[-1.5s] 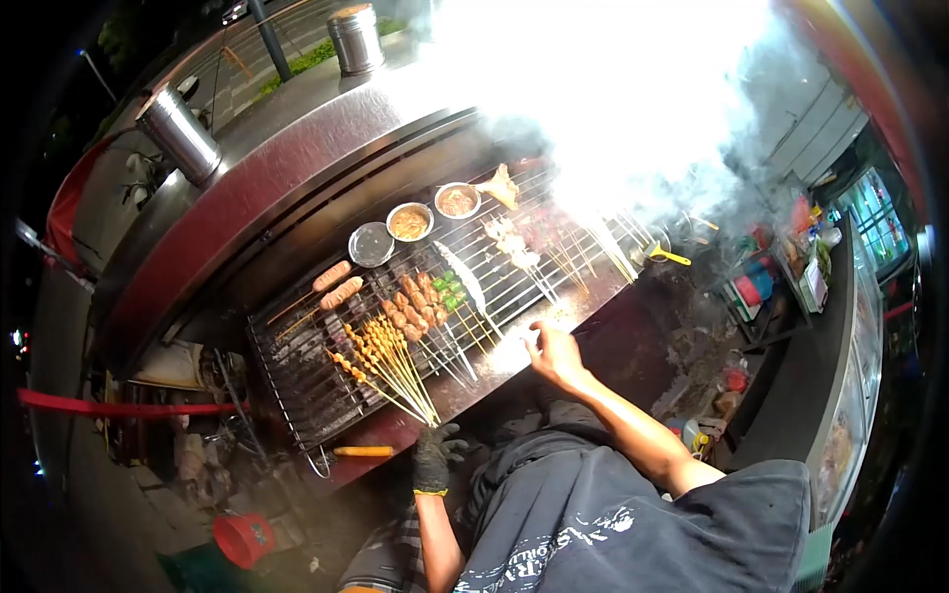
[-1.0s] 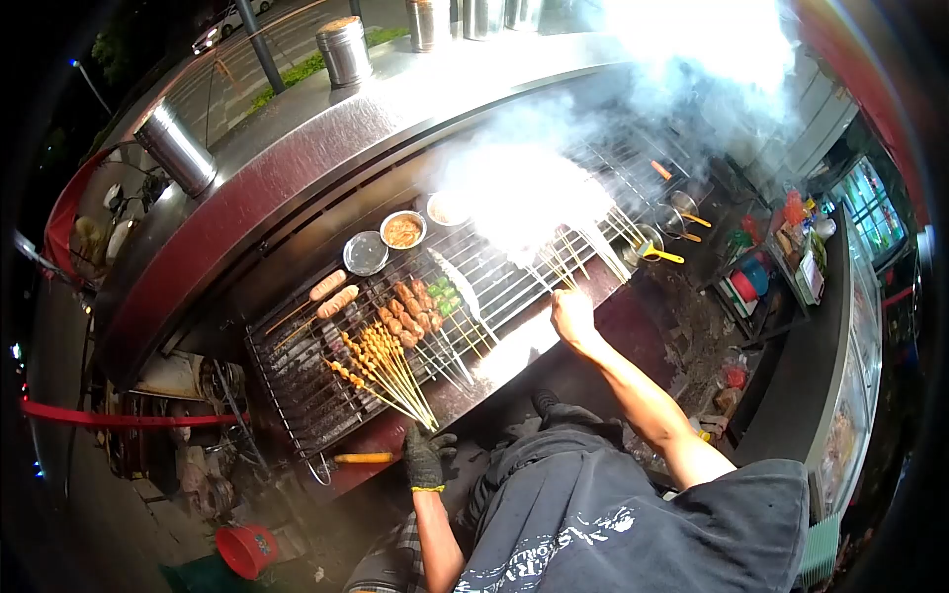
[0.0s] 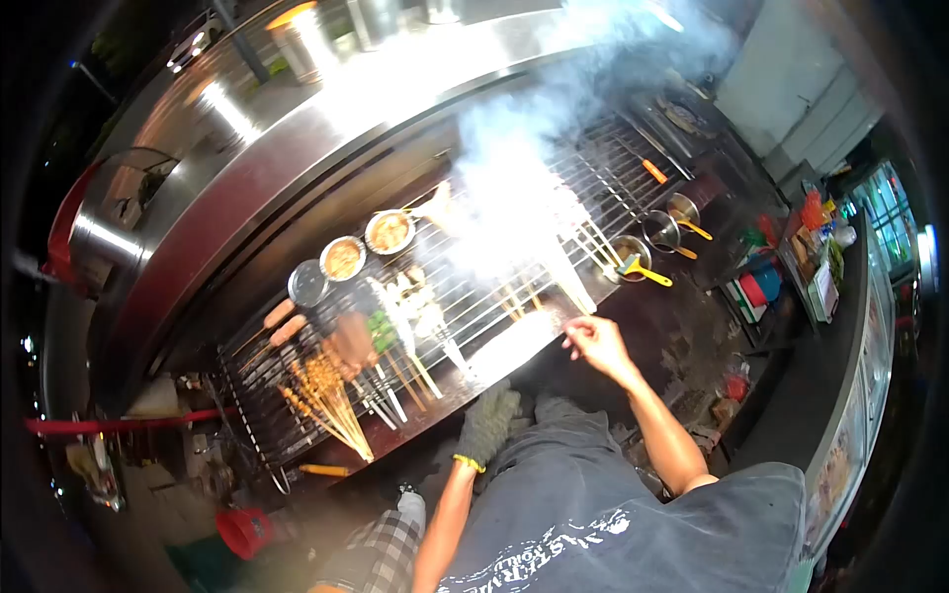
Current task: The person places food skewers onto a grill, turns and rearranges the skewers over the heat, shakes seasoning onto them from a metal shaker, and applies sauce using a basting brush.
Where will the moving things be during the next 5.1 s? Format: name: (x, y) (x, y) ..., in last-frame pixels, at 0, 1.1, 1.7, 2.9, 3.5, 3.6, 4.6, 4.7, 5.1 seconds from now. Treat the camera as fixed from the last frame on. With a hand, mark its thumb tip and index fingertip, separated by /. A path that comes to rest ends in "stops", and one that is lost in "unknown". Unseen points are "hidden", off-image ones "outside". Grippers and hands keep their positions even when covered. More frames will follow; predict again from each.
red meat and green pepper skewers: (501, 274) (487, 262) (468, 276) (459, 281) (459, 283) (458, 281) (451, 287) stops
yellow basting brush: (642, 270) (636, 256) (655, 250) (498, 233) (502, 246) (501, 242) (481, 249) (474, 258) (477, 242)
left hand: (515, 399)/(511, 386) (526, 296)/(537, 293) (519, 322)/(526, 319) (511, 323)/(514, 324) (510, 327)/(502, 339) (506, 329)/(497, 341) (504, 338)/(502, 339) (501, 342)/(500, 340) (493, 332)/(502, 326)
right hand: (570, 330)/(566, 329) (650, 249)/(646, 255) (675, 240)/(671, 242) (524, 210)/(516, 216) (534, 226)/(525, 231) (539, 222)/(530, 226) (516, 232)/(508, 236) (502, 235)/(494, 238) (518, 222)/(507, 225)

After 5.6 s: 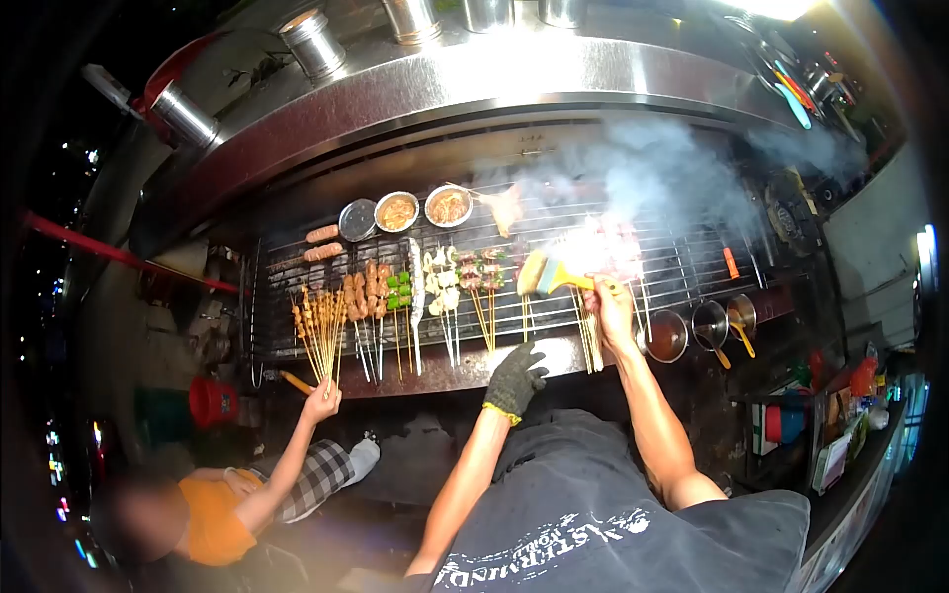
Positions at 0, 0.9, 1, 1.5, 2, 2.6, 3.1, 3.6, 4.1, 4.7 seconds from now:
yellow basting brush: (556, 276) (537, 271) (542, 273) (680, 301) (677, 349) (669, 348) stops
dark wooden-handled basting brush: (718, 351) (718, 351) (718, 351) (718, 351) (718, 351) (717, 336) (637, 263) (455, 266) (468, 281) (500, 261)
left hand: (526, 352)/(532, 346) (524, 352)/(534, 350) (522, 351)/(533, 348) (499, 355)/(508, 356) (516, 348)/(517, 354) (482, 365)/(473, 367) (448, 354)/(453, 353) (448, 357)/(453, 358) (458, 358)/(467, 357) (494, 354)/(512, 345)
right hand: (597, 277)/(587, 276) (573, 263)/(564, 262) (580, 271)/(570, 269) (712, 326)/(704, 319) (693, 359)/(689, 356) (730, 334)/(725, 332) (677, 275)/(670, 266) (476, 240)/(471, 247) (512, 268)/(505, 271) (547, 258)/(537, 258)

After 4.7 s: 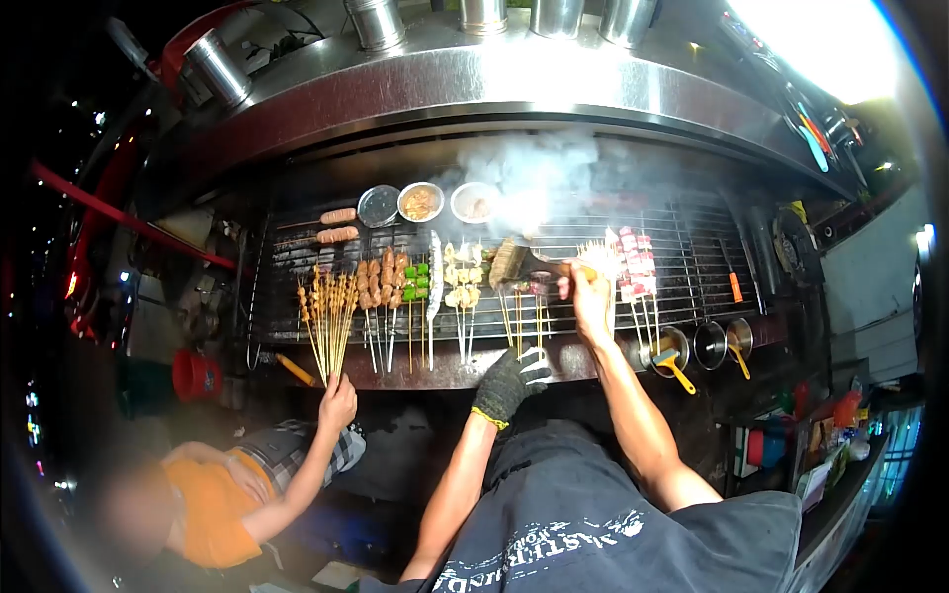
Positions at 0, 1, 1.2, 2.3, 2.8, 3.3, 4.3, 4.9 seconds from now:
red meat and green pepper skewers: (522, 282) (508, 281) stops
dark wooden-handled basting brush: (531, 262) (526, 296) (536, 303) (715, 360) (716, 369) stops
bunch of white bamboo skewers: (599, 274) (599, 274) (599, 274) (603, 288) (570, 290) (568, 284) (566, 295) (566, 293)
red and white pork belly skewers: (635, 268) (635, 268) (635, 268) (635, 268) (635, 268) (635, 263) (607, 272) (607, 272)
left hand: (511, 355)/(528, 347) (532, 353)/(539, 351) (535, 360)/(537, 352) (615, 341)/(624, 348) (577, 346)/(584, 350) (582, 343)/(585, 345) (577, 349)/(579, 351) (571, 352)/(573, 360)
right hand: (576, 264)/(564, 264) (539, 348)/(530, 331) (552, 348)/(543, 330) (730, 368)/(729, 366) (687, 360)/(688, 359) (644, 332)/(635, 339) (599, 369)/(593, 385) (582, 340)/(572, 344)

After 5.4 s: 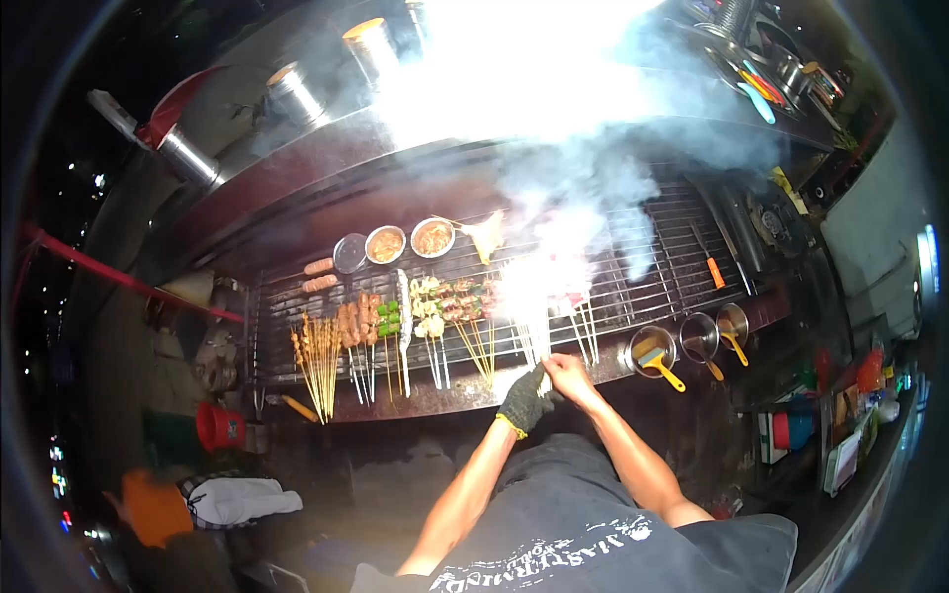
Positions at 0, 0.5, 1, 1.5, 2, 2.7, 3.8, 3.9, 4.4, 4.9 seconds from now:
tall steel shaker with pale lid: (188, 159) (188, 159) (188, 159) (309, 244) (427, 223) (446, 234) (478, 226) (479, 224) (291, 245) (225, 111)
left hand: (540, 365)/(551, 371) (530, 419)/(535, 429) (233, 190)/(194, 195) (296, 274)/(276, 237) (348, 265)/(337, 228) (367, 270)/(358, 226) (357, 348)/(352, 335) (358, 350)/(353, 336) (306, 239)/(275, 224) (240, 117)/(192, 118)
right hand: (543, 358)/(543, 370) (579, 407)/(578, 413) (555, 408)/(557, 395) (373, 317)/(361, 321) (418, 202)/(459, 198) (446, 209)/(466, 211) (478, 198)/(489, 204) (484, 196)/(491, 203) (350, 257)/(344, 282) (258, 116)/(286, 83)

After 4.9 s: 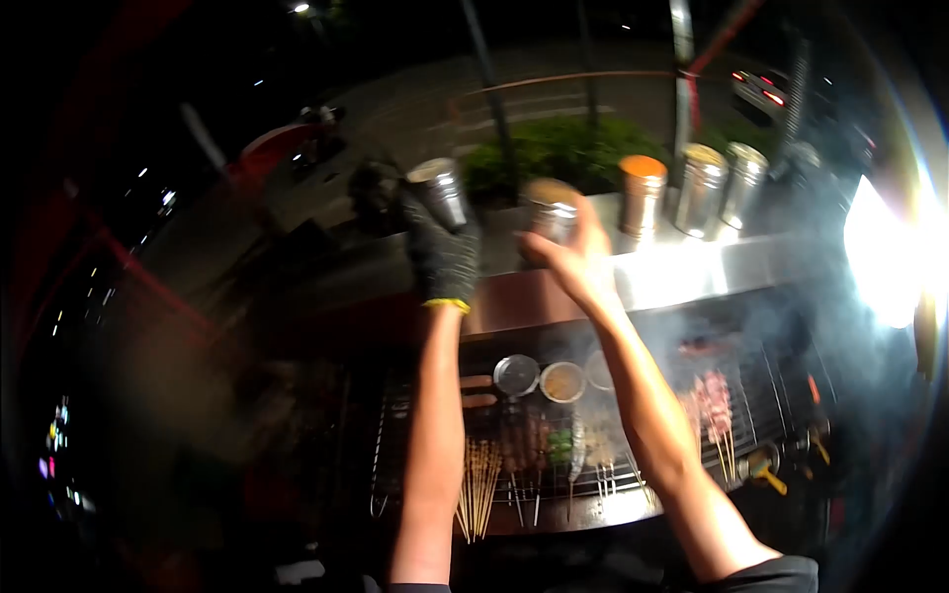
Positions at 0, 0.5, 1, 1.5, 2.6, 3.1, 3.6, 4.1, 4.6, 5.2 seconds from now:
tall steel shaker with pale lid: (439, 197) (448, 223) stops
short steel shaker with brown lid: (550, 215) (621, 366) (578, 371) (601, 365) (625, 405) (559, 259) (561, 215) stops
left hand: (479, 217)/(401, 190) (447, 492)/(425, 481) (475, 513)/(463, 501) (431, 456)/(426, 442) (422, 400)/(428, 388) (420, 404)/(420, 400) (428, 381)/(430, 371) (428, 380)/(428, 381) (429, 383)/(430, 374) (627, 551)/(625, 547)
right hand: (531, 232)/(563, 202) (614, 365)/(630, 338) (597, 349)/(596, 349) (607, 347)/(612, 350) (631, 382)/(622, 386) (549, 267)/(577, 211) (546, 252)/(587, 193) (641, 445)/(670, 406) (658, 478)/(673, 460) (735, 477)/(737, 479)

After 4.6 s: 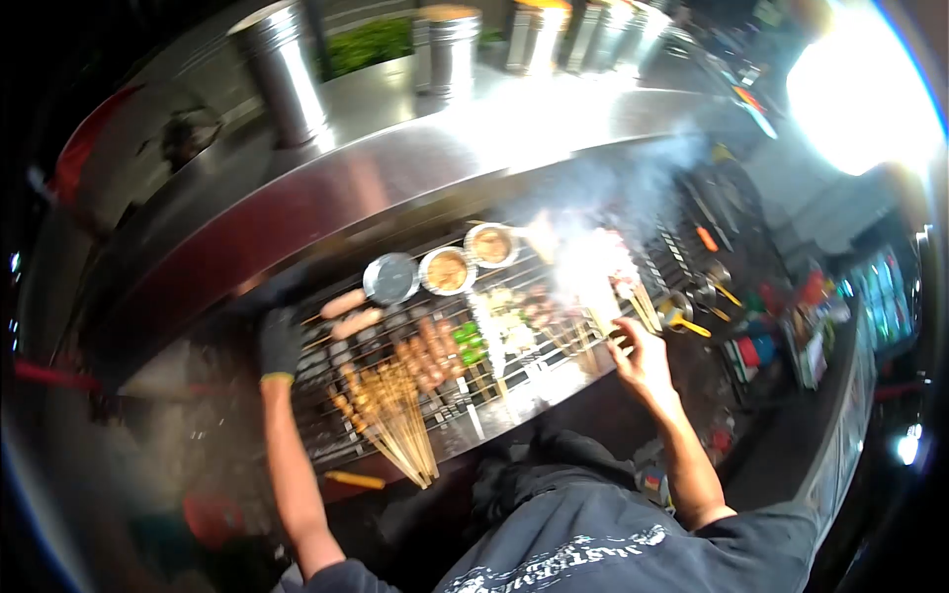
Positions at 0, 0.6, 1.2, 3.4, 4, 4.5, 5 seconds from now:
long spiral-cut sausage skewer: hidden hidden hidden outside outside (601, 451) (672, 254)
left hand: (298, 324)/(296, 312) (601, 431)/(596, 428) (688, 406)/(681, 401) outside outside (652, 499)/(647, 496) (695, 313)/(694, 326)
right hand: (609, 346)/(617, 322) (663, 328)/(664, 330) (664, 311)/(659, 317) outside (559, 534)/(550, 532) (672, 378)/(672, 383) (699, 312)/(698, 310)

